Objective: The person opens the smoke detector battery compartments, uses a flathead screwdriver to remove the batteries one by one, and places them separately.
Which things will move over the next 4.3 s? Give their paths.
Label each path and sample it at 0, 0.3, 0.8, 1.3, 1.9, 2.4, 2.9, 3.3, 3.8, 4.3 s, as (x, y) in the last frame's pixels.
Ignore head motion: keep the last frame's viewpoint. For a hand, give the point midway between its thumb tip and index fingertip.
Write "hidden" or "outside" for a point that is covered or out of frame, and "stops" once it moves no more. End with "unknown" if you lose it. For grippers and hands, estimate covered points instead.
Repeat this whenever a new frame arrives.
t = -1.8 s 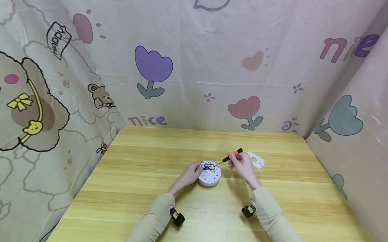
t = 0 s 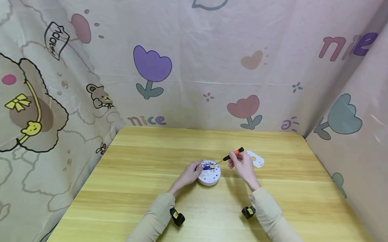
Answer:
blue and yellow battery: (207, 165) (207, 165) (207, 165) (207, 165) (207, 165) (208, 164) (210, 165) (211, 166) (213, 167) (214, 172)
left hand: (199, 165) (199, 165) (199, 165) (199, 164) (203, 167) (204, 172) (203, 172) (201, 172) (198, 170) (202, 170)

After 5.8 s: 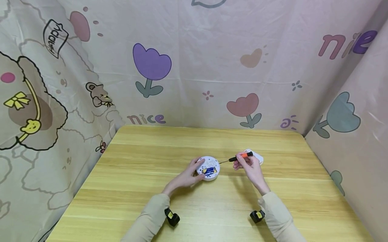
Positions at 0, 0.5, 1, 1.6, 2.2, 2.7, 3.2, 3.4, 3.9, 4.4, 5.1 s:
black and orange screwdriver: (236, 158) (233, 160) (232, 161) (229, 161) (224, 161) (222, 161) (225, 161) (226, 161) stops
right hand: (234, 158) (230, 160) (228, 162) (224, 163) (218, 164) (216, 165) (219, 164) (220, 163) (223, 161) stops

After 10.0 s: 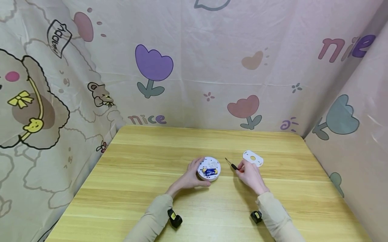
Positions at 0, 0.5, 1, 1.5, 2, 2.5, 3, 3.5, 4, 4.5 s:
right hand: (235, 172) (233, 173) (233, 172) (232, 171) (230, 167) (224, 168) (219, 171) (215, 173) (211, 175) (211, 175)

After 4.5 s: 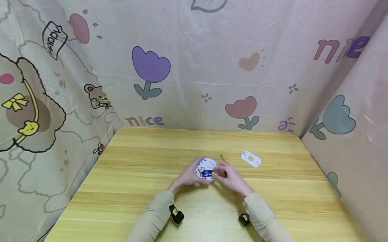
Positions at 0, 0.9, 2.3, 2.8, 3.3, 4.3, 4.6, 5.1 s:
blue and yellow battery: (209, 175) (210, 175) (227, 163) (231, 161) stops
right hand: (209, 176) (211, 176) (228, 168) (232, 165) (234, 164) (231, 165) stops

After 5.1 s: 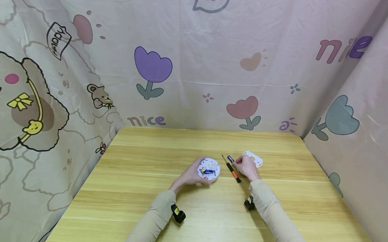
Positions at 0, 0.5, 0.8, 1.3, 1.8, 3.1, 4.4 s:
right hand: (231, 166) (232, 165) (232, 165) (226, 164) (215, 171) (205, 175) (205, 172)

